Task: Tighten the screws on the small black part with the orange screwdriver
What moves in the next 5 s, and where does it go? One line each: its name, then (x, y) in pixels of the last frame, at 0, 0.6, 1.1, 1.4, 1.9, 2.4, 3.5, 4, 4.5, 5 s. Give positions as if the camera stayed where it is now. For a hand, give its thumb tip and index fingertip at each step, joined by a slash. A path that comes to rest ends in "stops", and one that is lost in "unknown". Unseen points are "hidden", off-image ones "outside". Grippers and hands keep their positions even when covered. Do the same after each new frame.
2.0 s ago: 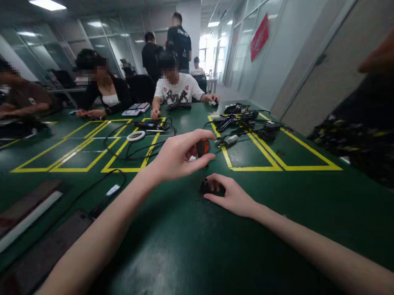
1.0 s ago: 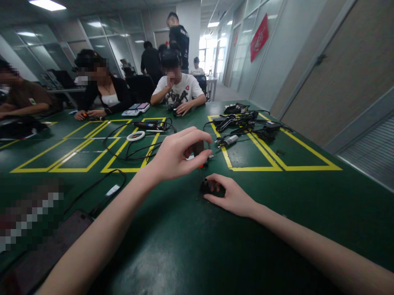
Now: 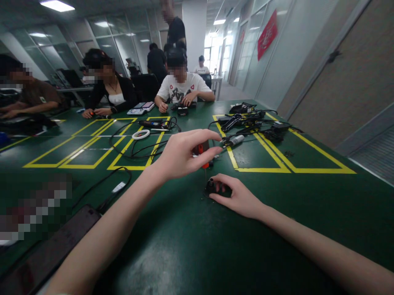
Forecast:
orange and black screwdriver: (205, 158) (210, 156) (210, 158) (209, 160) (205, 159) (213, 158) (210, 159) (209, 155) stops
left hand: (218, 150)/(220, 144) (223, 153)/(227, 142) (225, 156)/(238, 145) (222, 158)/(235, 149) (208, 157)/(221, 151) (223, 152)/(222, 156) (219, 155)/(224, 160) (221, 157)/(221, 154) (219, 155)/(221, 150) (219, 153)/(225, 151)

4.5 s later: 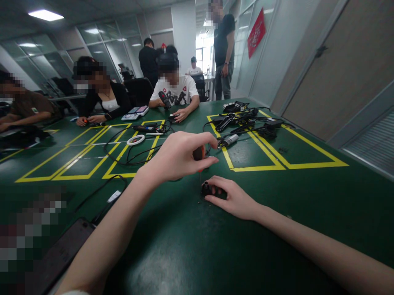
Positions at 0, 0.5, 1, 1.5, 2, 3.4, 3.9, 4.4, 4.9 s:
left hand: (212, 158)/(214, 153) (212, 157)/(218, 153) stops

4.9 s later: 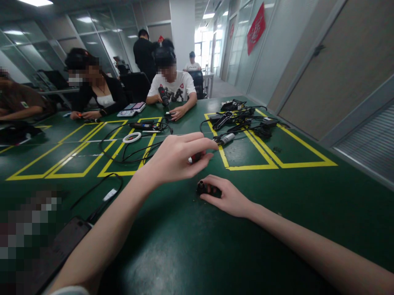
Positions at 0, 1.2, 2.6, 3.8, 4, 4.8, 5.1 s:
left hand: (208, 155)/(216, 153) (199, 157)/(215, 151) (206, 131)/(208, 165) (196, 157)/(212, 153) (198, 159)/(211, 154) (204, 158)/(217, 155) (202, 163)/(220, 156)

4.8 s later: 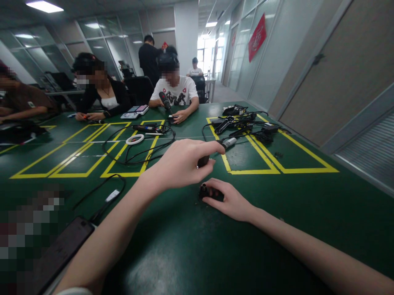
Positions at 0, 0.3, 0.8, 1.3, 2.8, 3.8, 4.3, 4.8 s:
orange and black screwdriver: (202, 163) (201, 164) (199, 162) (203, 159) (193, 164) (192, 163) (197, 167) (197, 164)
left hand: (208, 161)/(220, 158) (205, 165)/(224, 159) (210, 161)/(214, 154) (208, 158)/(220, 150) (214, 150)/(193, 147) (214, 153)/(190, 155) (209, 149)/(198, 160) (206, 136)/(204, 157)

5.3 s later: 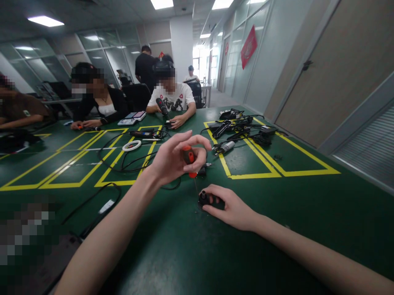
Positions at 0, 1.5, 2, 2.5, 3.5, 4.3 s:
left hand: (202, 135)/(207, 154) (207, 148)/(200, 153) (208, 150)/(200, 155) (205, 145)/(200, 153) (208, 152)/(198, 154) (201, 142)/(204, 160)

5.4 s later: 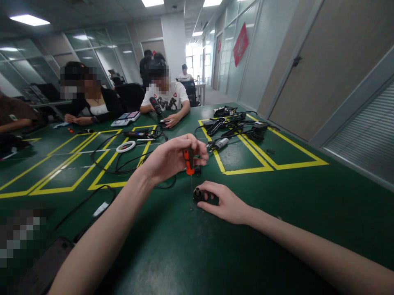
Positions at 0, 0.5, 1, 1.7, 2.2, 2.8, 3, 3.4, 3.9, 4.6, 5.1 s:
orange and black screwdriver: (190, 166) (187, 163) (191, 165) (187, 165) (188, 162) (189, 164) (187, 166) (189, 166) (191, 164) (182, 172) (176, 169)
left hand: (196, 142)/(193, 149) (204, 141)/(195, 150) (206, 161)/(214, 157) (192, 163)/(206, 160) (193, 157)/(208, 151) (199, 162)/(206, 157) (197, 163)/(204, 160) (195, 163)/(209, 157) (202, 165)/(209, 147) (193, 186)/(194, 181) (190, 184)/(190, 182)

